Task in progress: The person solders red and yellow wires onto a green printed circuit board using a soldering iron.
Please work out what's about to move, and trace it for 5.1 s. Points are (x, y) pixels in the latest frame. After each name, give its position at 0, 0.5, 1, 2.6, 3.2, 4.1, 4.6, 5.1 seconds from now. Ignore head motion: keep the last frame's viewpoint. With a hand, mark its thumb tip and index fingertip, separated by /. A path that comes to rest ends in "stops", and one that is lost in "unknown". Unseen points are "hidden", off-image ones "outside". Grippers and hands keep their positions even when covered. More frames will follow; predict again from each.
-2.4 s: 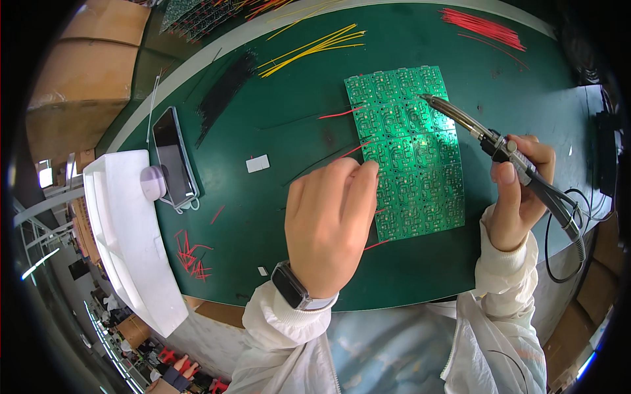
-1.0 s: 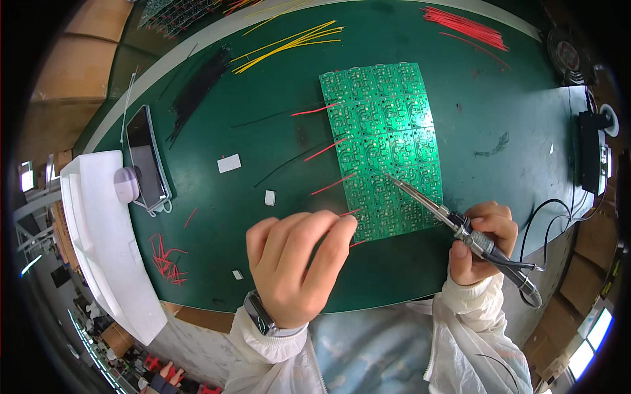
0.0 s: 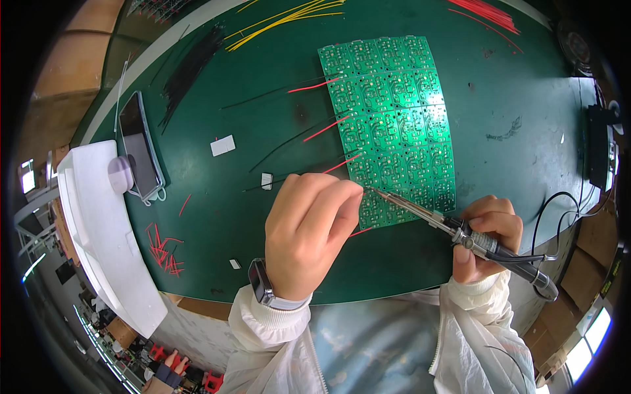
soldering iron: (465, 234) (464, 234) (460, 233) (458, 231) (472, 219) (484, 202) (480, 193) (480, 192)
black wire: (366, 187) hidden hidden (366, 187) hidden hidden (311, 178) (311, 178)
right hand: (448, 253)/(476, 222) (446, 249)/(474, 222) (445, 252)/(475, 223) (445, 252)/(475, 223) (456, 241)/(491, 215) (451, 236)/(496, 213) (459, 207)/(501, 201) (465, 209)/(505, 201)

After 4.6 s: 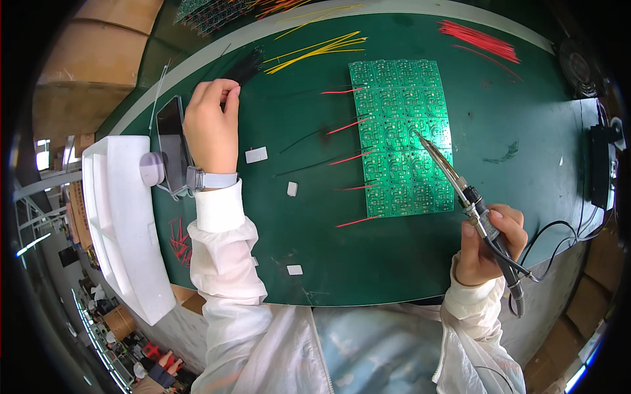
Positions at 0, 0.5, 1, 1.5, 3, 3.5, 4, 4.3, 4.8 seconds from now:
soldering iron: (475, 209) (476, 208) (470, 223) (470, 252) (457, 255) (456, 257) (462, 257) (460, 256) (454, 259)
black wire: hidden (215, 97) hidden hidden (380, 210) stops
left hand: (234, 91)/(232, 86) (205, 96)/(207, 90) (329, 207)/(331, 196) (357, 213)/(366, 210) stops
right hand: (457, 221)/(493, 215) (462, 224)/(497, 215) (457, 239)/(494, 225) (462, 275)/(494, 250) (452, 274)/(482, 251) (450, 276)/(481, 254) (457, 280)/(488, 258) (452, 277)/(484, 254) (445, 281)/(479, 257)

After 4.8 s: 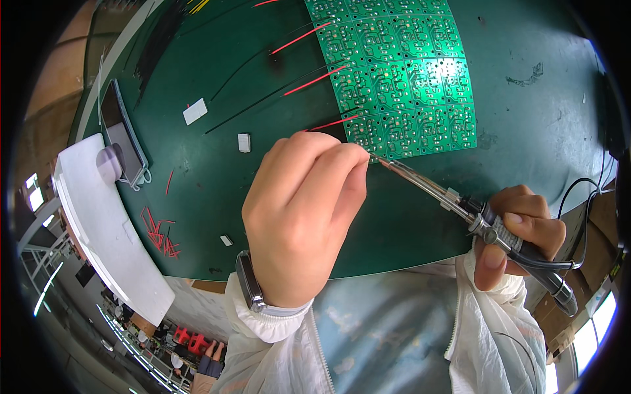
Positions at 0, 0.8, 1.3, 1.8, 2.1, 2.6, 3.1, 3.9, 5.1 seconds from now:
soldering iron: (483, 221) (498, 209) (542, 152) outside outside outside (481, 2) (472, 15) (465, 20)
black wire: (373, 155) hidden hidden hidden (303, 200) stops
yellow wire: hidden hidden hidden hidden hidden outside (280, 20) (306, 19) (307, 17)
left hand: (338, 165)/(348, 156) (339, 165)/(349, 155) (339, 168)/(342, 157) (325, 182)/(316, 171) outside outside (289, 7)/outside (299, 14)/outside (298, 10)/outside
right hand: (472, 252)/(517, 219) (500, 250)/(535, 211) (551, 200)/(574, 166) unknown

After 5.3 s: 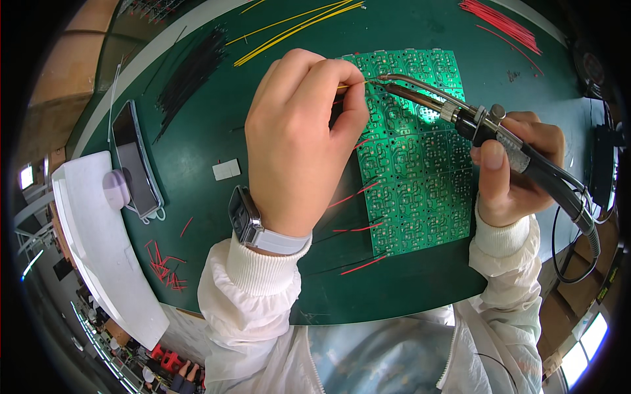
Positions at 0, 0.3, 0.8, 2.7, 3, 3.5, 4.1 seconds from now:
soldering iron: (485, 129) (484, 130) (481, 133) (486, 131) (531, 112) (529, 101) (523, 142)
yellow wire: (342, 87) (344, 86) (347, 86) (351, 86) (234, 129) (303, 97) (303, 97)
yellow wire: hidden hidden hidden hidden hidden (330, 3) (298, 21)

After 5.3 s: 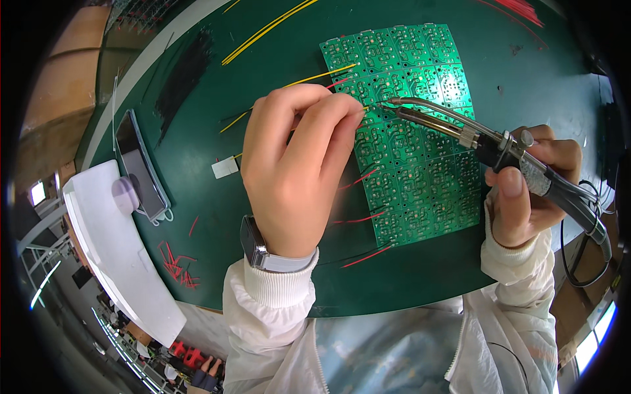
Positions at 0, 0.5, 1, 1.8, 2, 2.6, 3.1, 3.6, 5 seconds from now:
soldering iron: (499, 152) (495, 153) (491, 162) (494, 169) (493, 167) (494, 165) (489, 171) (492, 174) (499, 205)
yellow wire: (294, 129) (295, 130) (299, 131) (304, 129) (303, 129) (233, 154) (300, 140) stops
yellow wire: hidden hidden hidden hidden hidden hidden outside outside (379, 155)
left hand: (338, 115)/(340, 106) (339, 115)/(341, 106) (345, 118)/(344, 108) (345, 117)/(349, 107) (344, 117)/(349, 107) (336, 119)/(337, 107) outside outside (352, 162)/(356, 153)
right hand: (495, 169)/(526, 142) (499, 173)/(527, 149) (488, 181)/(522, 151) (478, 195)/(527, 158) (479, 192)/(527, 155) (482, 186)/(527, 155) (470, 186)/(512, 161) (471, 186)/(514, 161) (492, 229)/(536, 198)

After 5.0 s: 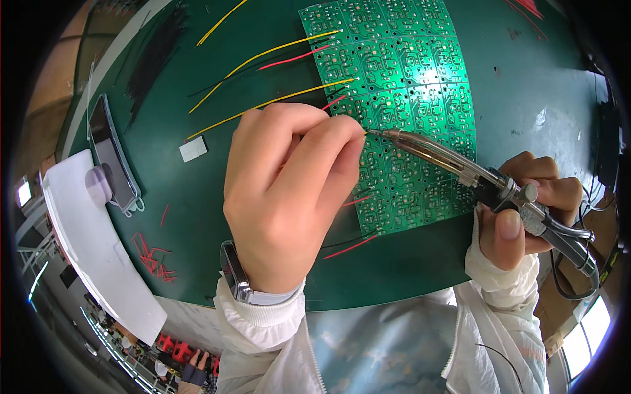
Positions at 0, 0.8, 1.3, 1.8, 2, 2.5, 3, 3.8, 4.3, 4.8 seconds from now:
soldering iron: (501, 192) (500, 199) (500, 202) (500, 202) (507, 202) (516, 200) (506, 194) (506, 194) (511, 193) (502, 238)
yellow wire: (367, 133) hidden hidden hidden (371, 132) (284, 164) stops
yellow wire: hidden hidden hidden hidden hidden hidden outside outside outside (299, 208)
right hand: (494, 218)/(540, 186) (492, 228)/(530, 197) (491, 232)/(530, 197) (493, 229)/(531, 197) (494, 228)/(541, 198) (509, 223)/(552, 198) (488, 214)/(538, 191) (489, 214)/(535, 188) (495, 216)/(540, 189) (495, 270)/(530, 234)

